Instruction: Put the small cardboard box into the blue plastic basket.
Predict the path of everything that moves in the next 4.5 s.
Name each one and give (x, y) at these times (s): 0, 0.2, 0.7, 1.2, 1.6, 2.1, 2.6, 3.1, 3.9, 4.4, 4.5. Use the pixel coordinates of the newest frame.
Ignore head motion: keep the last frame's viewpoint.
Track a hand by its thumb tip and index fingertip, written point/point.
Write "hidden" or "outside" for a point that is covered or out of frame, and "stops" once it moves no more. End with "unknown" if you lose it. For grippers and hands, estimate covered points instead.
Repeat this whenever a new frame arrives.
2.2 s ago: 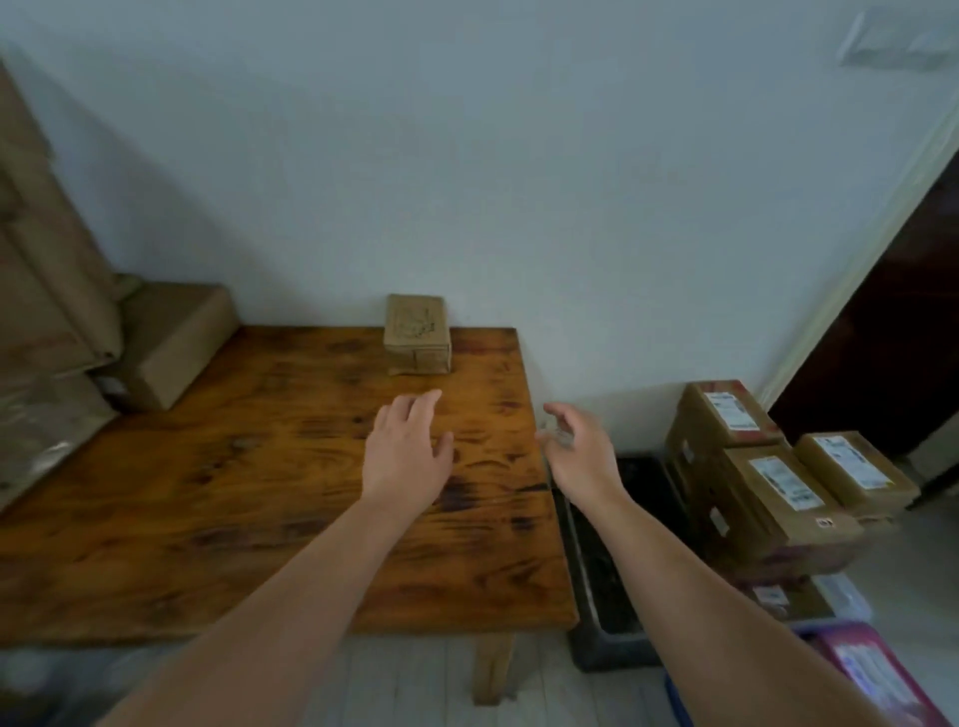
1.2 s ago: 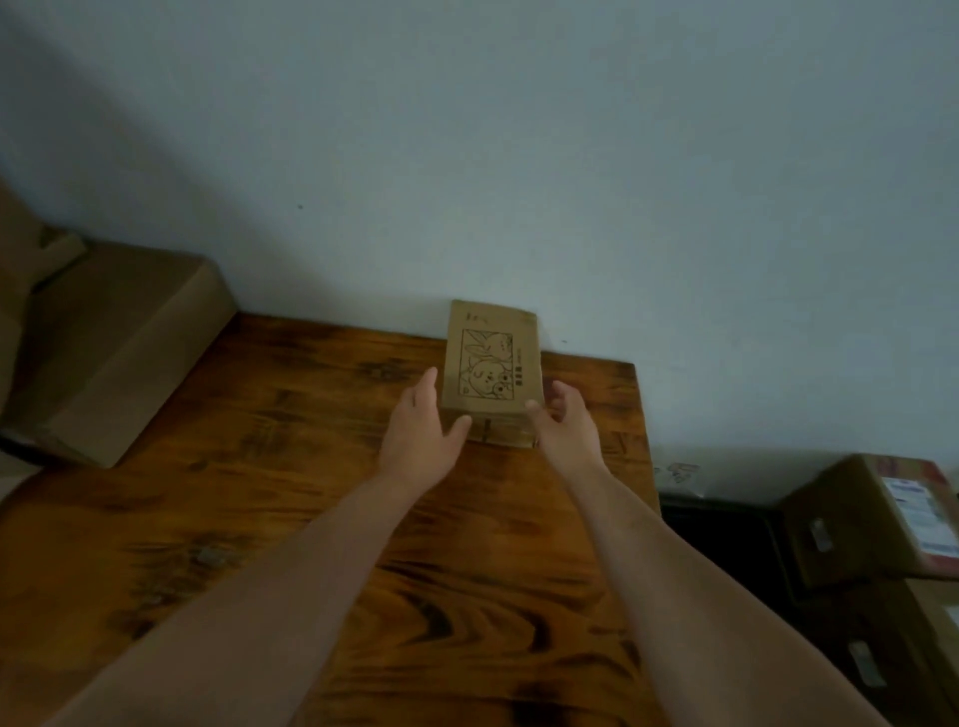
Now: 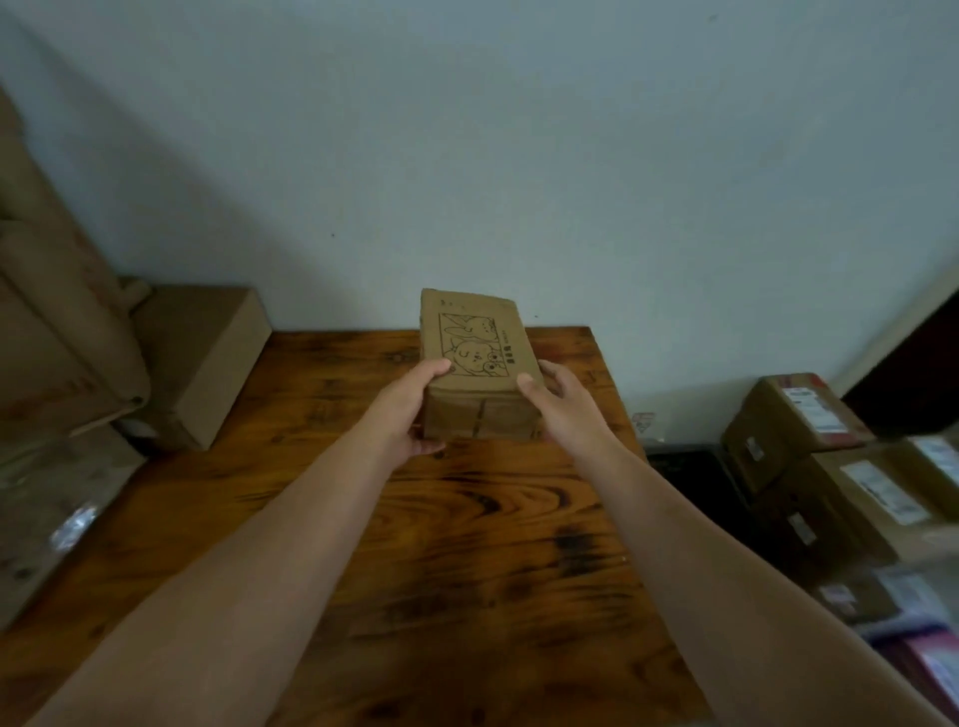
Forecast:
small cardboard box with cartoon print: (478, 364) (452, 392) (478, 406) (507, 410) (488, 421) (609, 506) outside outside outside outside outside
left hand: (453, 362)/(444, 379) (414, 372)/(407, 394) (402, 334)/(428, 384) (473, 429)/(449, 378) (458, 440)/(434, 414) (574, 472)/(555, 442) (937, 646)/(894, 612) outside (912, 715)/(893, 706) (859, 721)/(833, 722) (859, 718)/(833, 717)
right hand: (519, 369)/(534, 354) (532, 411)/(530, 358) (505, 464)/(533, 354) (544, 381)/(541, 365) (510, 453)/(531, 396) (633, 534)/(642, 479) outside outside outside/(950, 715) outside/(889, 714) outside/(890, 712)

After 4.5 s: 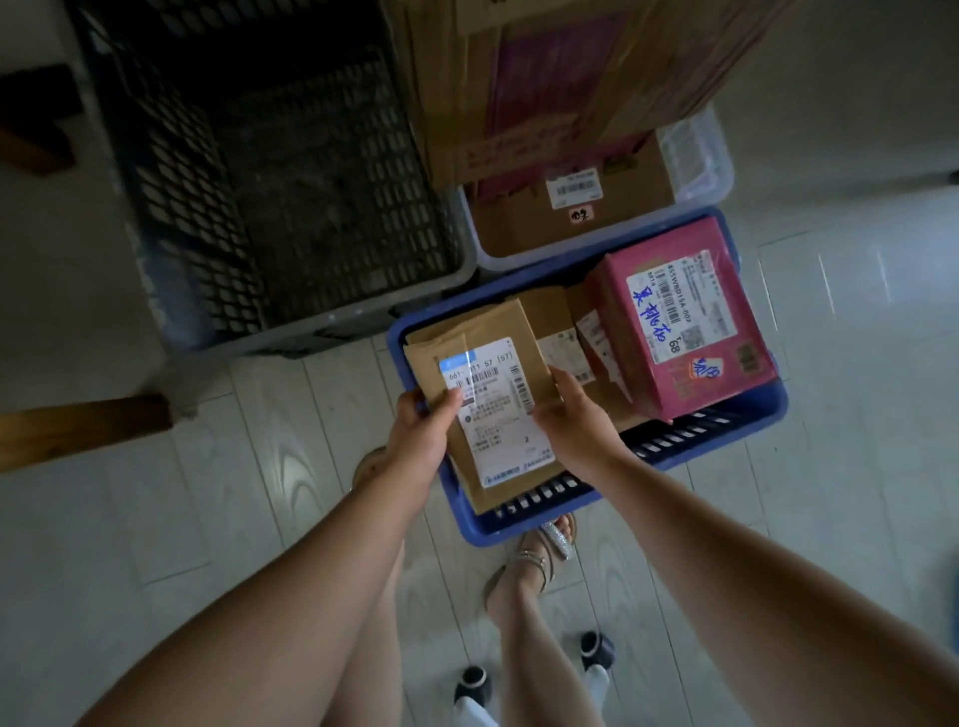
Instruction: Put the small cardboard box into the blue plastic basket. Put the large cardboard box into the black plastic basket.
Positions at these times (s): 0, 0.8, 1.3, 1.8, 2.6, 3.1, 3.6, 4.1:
small cardboard box with cartoon print: (493, 405) (484, 403) (488, 428) (488, 428) hidden hidden hidden hidden
left hand: (458, 390)/(438, 389) (446, 362)/(418, 372) unknown
right hand: (541, 403)/(539, 361) (568, 368)/(596, 335) unknown

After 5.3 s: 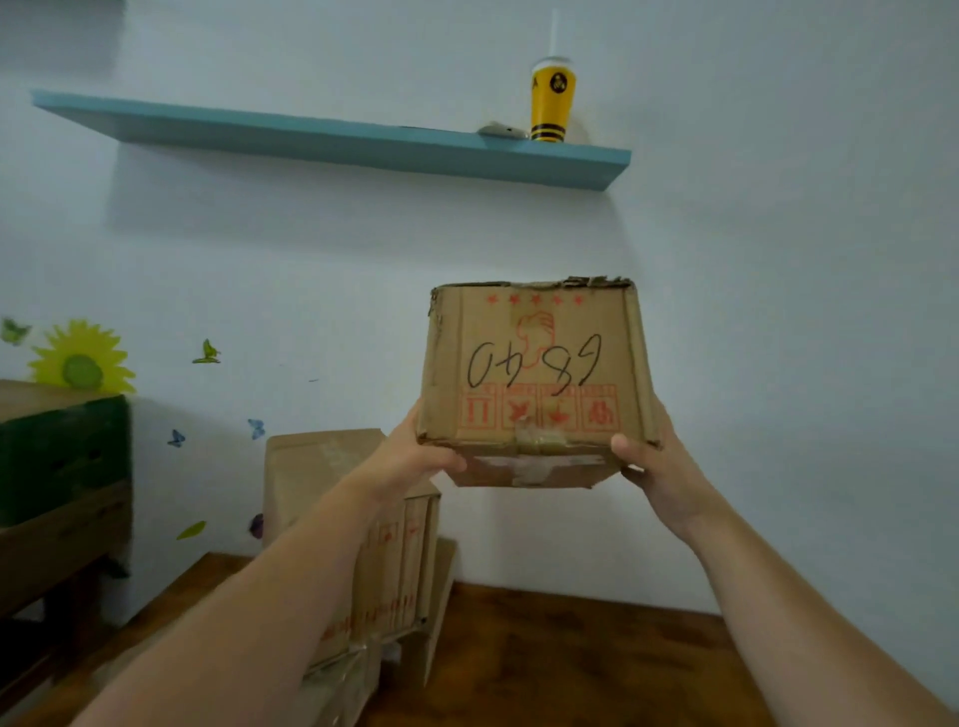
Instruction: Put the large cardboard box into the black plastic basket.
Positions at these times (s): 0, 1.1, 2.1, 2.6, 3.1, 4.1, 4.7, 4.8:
large cardboard box marked 68 40: (536, 381) (563, 579) (586, 643) (609, 585) (604, 572) (800, 657) outside outside
left hand: (471, 472)/(469, 406) (493, 496)/(486, 482) (552, 516)/(556, 499) (511, 532)/(446, 532) (522, 527)/(497, 521) (700, 597)/(670, 585) outside/(934, 638) outside
right hand: (603, 443)/(612, 382) (612, 504)/(643, 468) (714, 574)/(720, 588) (755, 585)/(756, 597) (738, 595)/(731, 587) outside outside outside

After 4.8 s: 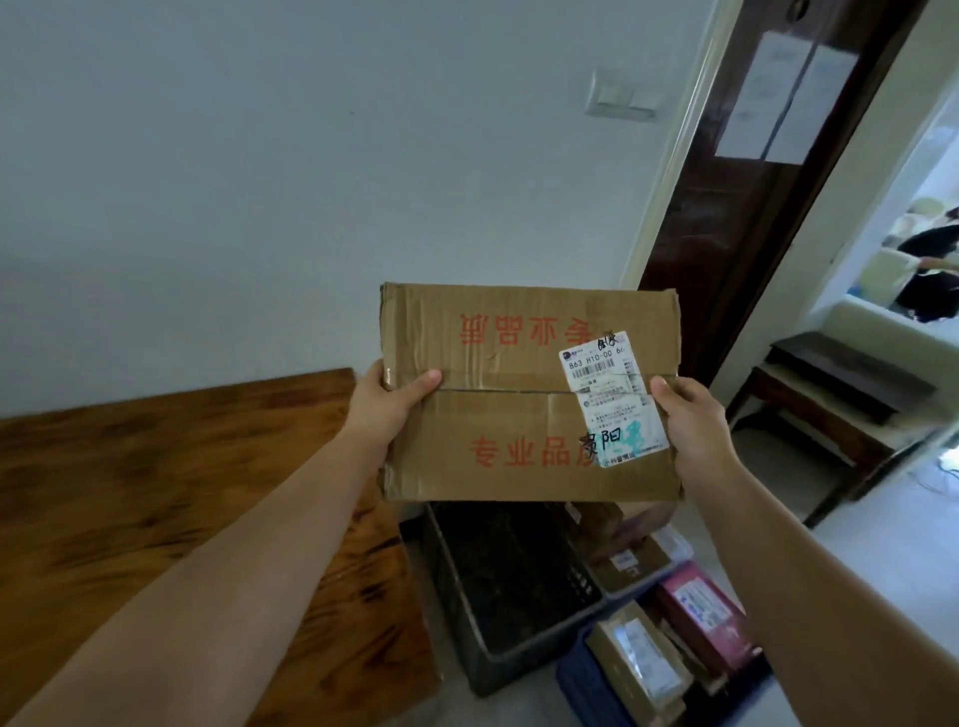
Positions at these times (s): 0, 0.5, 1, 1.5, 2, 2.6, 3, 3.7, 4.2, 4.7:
large cardboard box marked 68 40: (530, 393) (546, 402) (507, 435) (498, 474) (497, 484) (495, 483) (488, 494) (486, 509) (484, 525) (488, 528)
left hand: (440, 366)/(409, 358) (491, 380)/(464, 382) (460, 420)/(439, 428) (460, 472)/(443, 483) (458, 483)/(449, 488) (452, 485)/(447, 489) (450, 496)/(438, 504) (473, 526)/(451, 513) (476, 548)/(453, 534) (477, 517)/(455, 501)
right hand: (647, 381)/(642, 386) (625, 380)/(629, 373) (558, 413)/(564, 397) (536, 448)/(548, 435) (533, 465)/(546, 453) (531, 463)/(542, 450) (522, 471)/(533, 459) (517, 507)/(521, 494) (512, 537)/(513, 520) (514, 507)/(517, 489)

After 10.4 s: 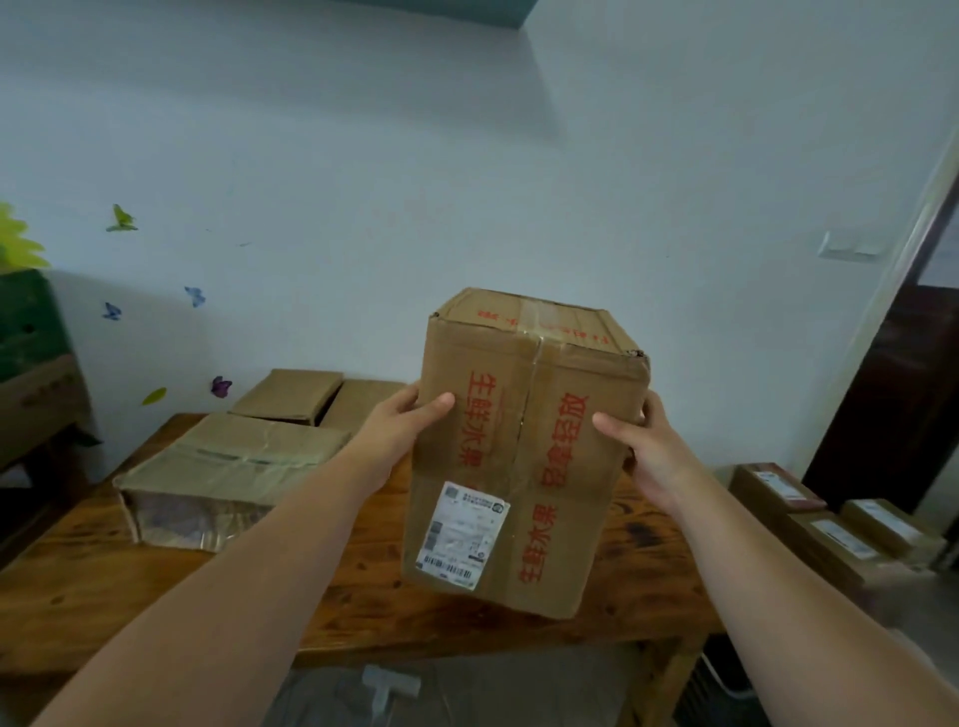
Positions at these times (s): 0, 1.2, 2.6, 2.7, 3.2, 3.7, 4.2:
large cardboard box with red fresh fruit print: (524, 454) (587, 456) (845, 442) (844, 432) (850, 435) (803, 472) (772, 534)
left hand: (450, 392)/(451, 382) (523, 420)/(513, 418) (774, 414)/(767, 442) (773, 402)/(765, 428) (785, 406)/(766, 412) (750, 434)/(729, 444) (711, 489)/(691, 499)
right hand: (587, 418)/(610, 382) (645, 441)/(662, 440) (945, 436)/(958, 443) (957, 420)/outside (953, 420)/outside (877, 468)/(877, 474) (840, 531)/(840, 530)

